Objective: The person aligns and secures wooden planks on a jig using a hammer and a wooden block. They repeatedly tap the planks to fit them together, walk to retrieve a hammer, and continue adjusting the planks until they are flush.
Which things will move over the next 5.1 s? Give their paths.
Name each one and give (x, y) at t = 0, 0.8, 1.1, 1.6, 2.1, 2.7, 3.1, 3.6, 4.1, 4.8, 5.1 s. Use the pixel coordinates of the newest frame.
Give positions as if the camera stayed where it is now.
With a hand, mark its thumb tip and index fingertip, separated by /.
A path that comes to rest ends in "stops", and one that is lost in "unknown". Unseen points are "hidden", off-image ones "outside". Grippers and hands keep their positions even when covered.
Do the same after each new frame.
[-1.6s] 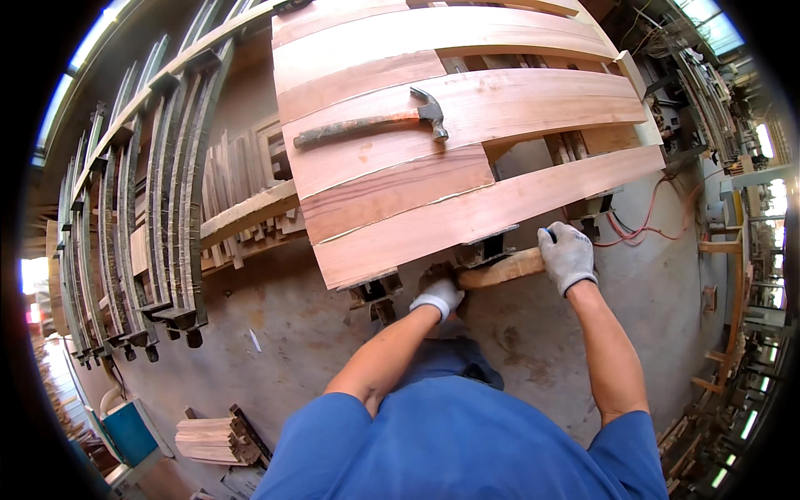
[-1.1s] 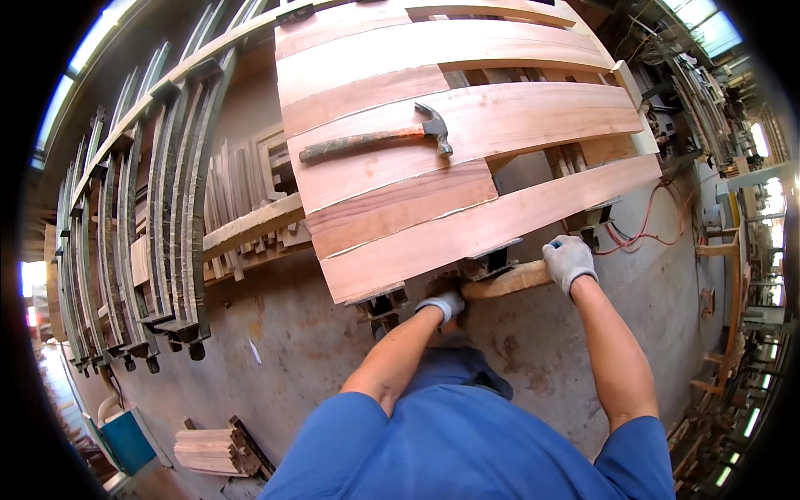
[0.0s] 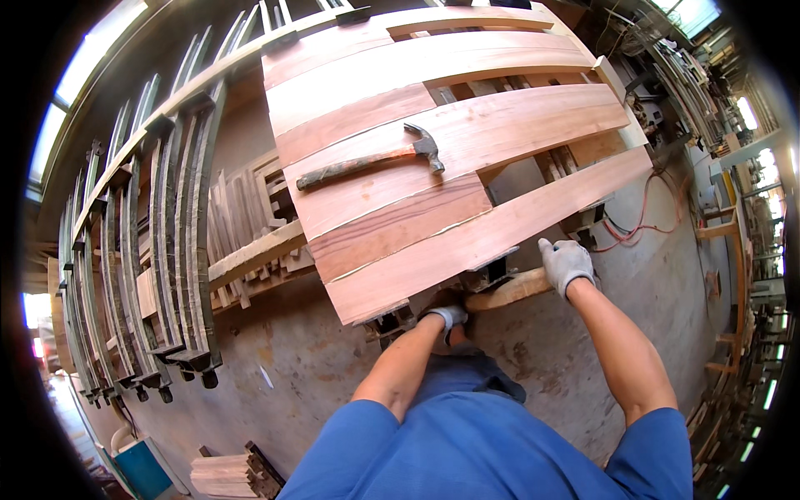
wooden clamp-turning bar: (509, 291) (504, 290) (501, 291) (495, 291) (492, 293) (491, 297) (489, 305) (483, 304) (488, 334) (404, 361) (408, 367)
left hand: (463, 307)/(464, 301) (454, 319)/(449, 313) (452, 323)/(443, 322) (452, 331)/(437, 322) (452, 327)/(437, 318) (446, 330)/(437, 325) (443, 334)/(435, 331) (447, 326)/(439, 322) (449, 368)/(443, 354) (359, 405)/(351, 379) (388, 410)/(377, 381)
right hand: (546, 242)/(554, 257) (545, 241)/(549, 253) (539, 245)/(543, 255) (528, 248)/(533, 253) (537, 245)/(540, 249) (533, 254)/(533, 260) (528, 267)/(528, 270) (508, 266)/(505, 263) (517, 286)/(520, 293) (446, 311)/(448, 312) (431, 313)/(431, 318)

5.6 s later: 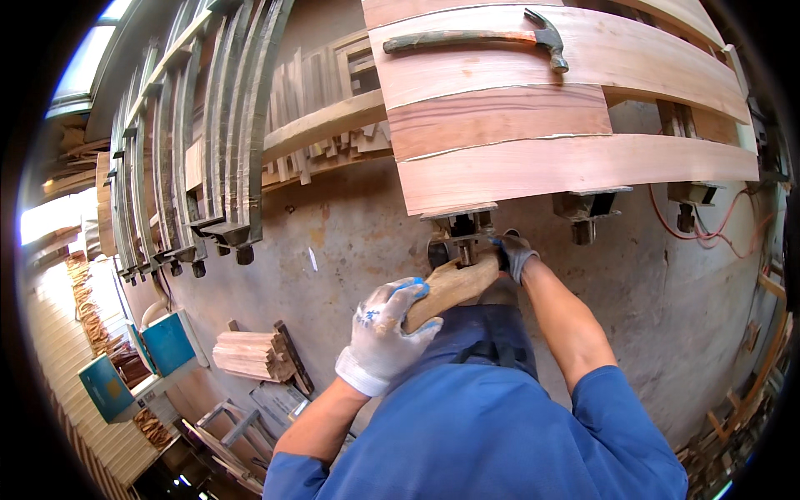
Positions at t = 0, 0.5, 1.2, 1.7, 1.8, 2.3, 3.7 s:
wooden clamp-turning bar: (458, 284) (464, 271) (468, 263) (462, 280) (460, 281) (464, 260) (486, 263)
left hand: (435, 322)/(423, 290) (461, 300)/(449, 266) (473, 290)/(487, 269) (544, 270)/(552, 251) (552, 265)/(558, 248) (587, 247)/(584, 214) (424, 263)/(430, 247)
right hand: (490, 235)/(489, 245) (482, 225)/(472, 226) (481, 229)/(448, 231) (493, 245)/(470, 251) (497, 246)/(476, 253) (519, 240)/(508, 248) (591, 227)/(614, 238)

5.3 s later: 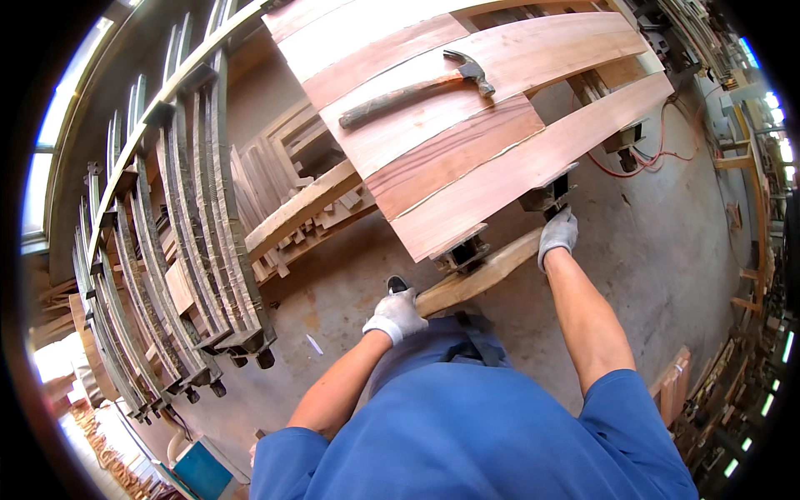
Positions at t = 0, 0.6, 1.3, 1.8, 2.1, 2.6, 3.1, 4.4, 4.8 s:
left hand: (422, 321)/(414, 301) (420, 327)/(414, 305) (420, 325)/(411, 305) (420, 326)/(415, 305) (420, 326)/(418, 305) (427, 317)/(420, 288) (386, 215)/(395, 212) (370, 260)/(371, 263) (369, 333)/(369, 338)
right hand: (567, 205)/(563, 210) (569, 212)/(565, 216) (532, 218)/(537, 223) (532, 222)/(530, 229) (525, 224)/(520, 229) (529, 220)/(528, 228) (523, 328)/(524, 337) (528, 314)/(526, 320) (528, 310)/(526, 317)

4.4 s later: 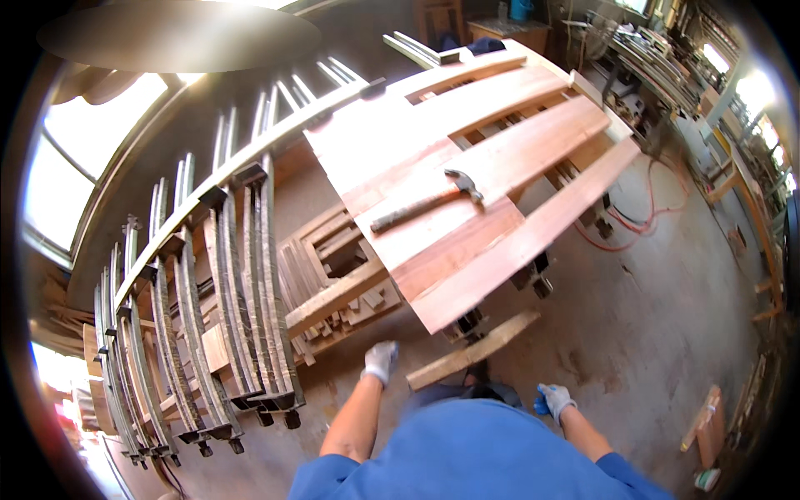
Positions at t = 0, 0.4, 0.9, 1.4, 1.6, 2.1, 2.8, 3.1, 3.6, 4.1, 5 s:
long metal bar clamp: (261, 287) (261, 287) (261, 287) (264, 290) (260, 295) (313, 268) (307, 274) (307, 274) (307, 270) (330, 258) (318, 263)
long metal bar clamp: (229, 296) (229, 296) (229, 296) (229, 296) (229, 296) (229, 296) (229, 296) (229, 296) (231, 297) (256, 303) (267, 295)
left hand: (394, 347)/(394, 350) (390, 415)/(390, 420) (333, 420)/(322, 421) (313, 392)/(305, 389) (322, 394)/(322, 399) (399, 366)/(396, 372) (378, 390)/(370, 391) (283, 416)/(256, 412) (284, 389)/(286, 397) (334, 390)/(337, 400) (339, 402)/(337, 405)
right hand: (539, 386)/(538, 393) (539, 384)/(539, 391) (536, 358)/(540, 369) (536, 359)/(536, 365) (536, 373)/(541, 369) (533, 369)/(535, 376) (516, 385)/(518, 390) (477, 392)/(481, 394) (389, 380)/(406, 367) (405, 368)/(410, 365) (393, 383)/(402, 374)

